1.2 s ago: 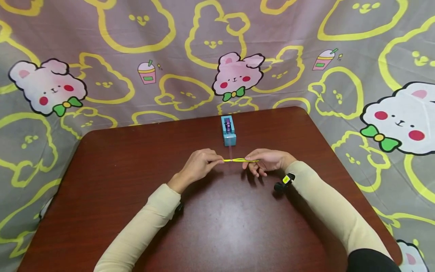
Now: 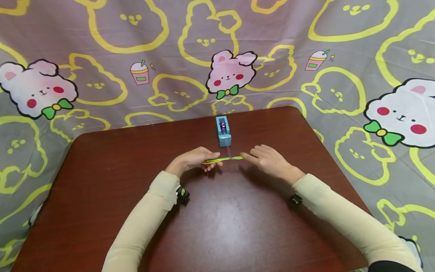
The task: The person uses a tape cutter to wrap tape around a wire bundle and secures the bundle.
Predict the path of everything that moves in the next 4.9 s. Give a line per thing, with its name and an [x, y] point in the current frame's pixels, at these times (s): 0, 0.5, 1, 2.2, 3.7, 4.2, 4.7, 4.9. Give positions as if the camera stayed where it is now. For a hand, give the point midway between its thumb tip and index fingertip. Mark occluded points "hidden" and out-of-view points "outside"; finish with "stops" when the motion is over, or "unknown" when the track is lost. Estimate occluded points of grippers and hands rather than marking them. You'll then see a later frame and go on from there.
yellow-green wire bundle: [228, 159] [227, 158] [230, 151] [228, 153] [229, 150] [230, 146] [227, 151] [229, 151]
left hand: [220, 161] [219, 162] [217, 156] [217, 154] [218, 153] [217, 147] [215, 151] [216, 151]
right hand: [247, 155] [245, 155] [240, 151] [241, 157] [241, 153] [239, 145] [236, 153] [237, 154]

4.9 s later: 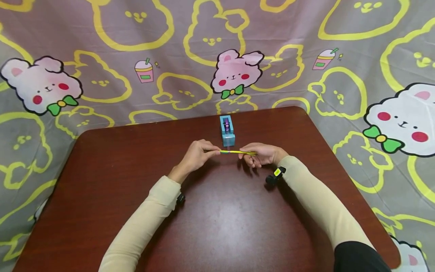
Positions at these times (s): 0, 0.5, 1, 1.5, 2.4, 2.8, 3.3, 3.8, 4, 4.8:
yellow-green wire bundle: [232, 152] [231, 146] [229, 147] [231, 148] [232, 143] [231, 145] [230, 140] [229, 144] [230, 144] [230, 140]
left hand: [220, 152] [220, 146] [222, 149] [220, 152] [221, 144] [220, 145] [221, 143] [220, 146] [220, 147] [219, 141]
right hand: [241, 155] [242, 151] [246, 145] [243, 149] [238, 144] [239, 150] [242, 144] [243, 140] [245, 141] [241, 141]

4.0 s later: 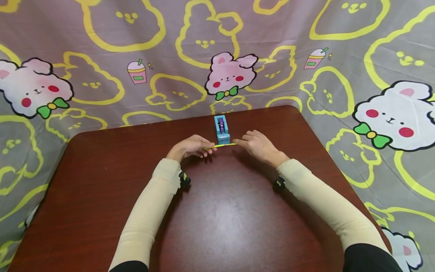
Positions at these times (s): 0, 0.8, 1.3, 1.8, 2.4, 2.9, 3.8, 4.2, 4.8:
left hand: [214, 148] [213, 142] [214, 143] [214, 144] [212, 137] [214, 143] stops
right hand: [239, 142] [235, 142] [235, 144] [236, 146] [235, 141] [236, 141] [231, 140] [226, 141] [227, 144]

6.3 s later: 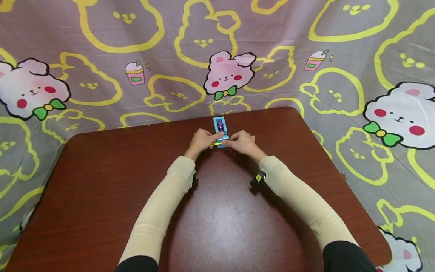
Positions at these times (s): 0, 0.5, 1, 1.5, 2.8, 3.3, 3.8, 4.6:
left hand: [218, 140] [218, 140] [218, 140] [218, 139] [220, 139] [216, 140] [206, 145] [203, 151]

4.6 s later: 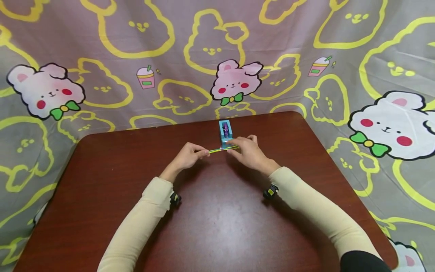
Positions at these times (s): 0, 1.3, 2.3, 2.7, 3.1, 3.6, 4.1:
yellow-green wire bundle: [221, 150] [216, 153] [217, 149] [212, 146] [199, 140] [183, 135] [175, 134]
left hand: [208, 154] [208, 153] [201, 152] [193, 148] [179, 143] [161, 137] [155, 136]
right hand: [226, 148] [221, 158] [234, 148] [231, 145] [218, 139] [200, 133] [191, 131]

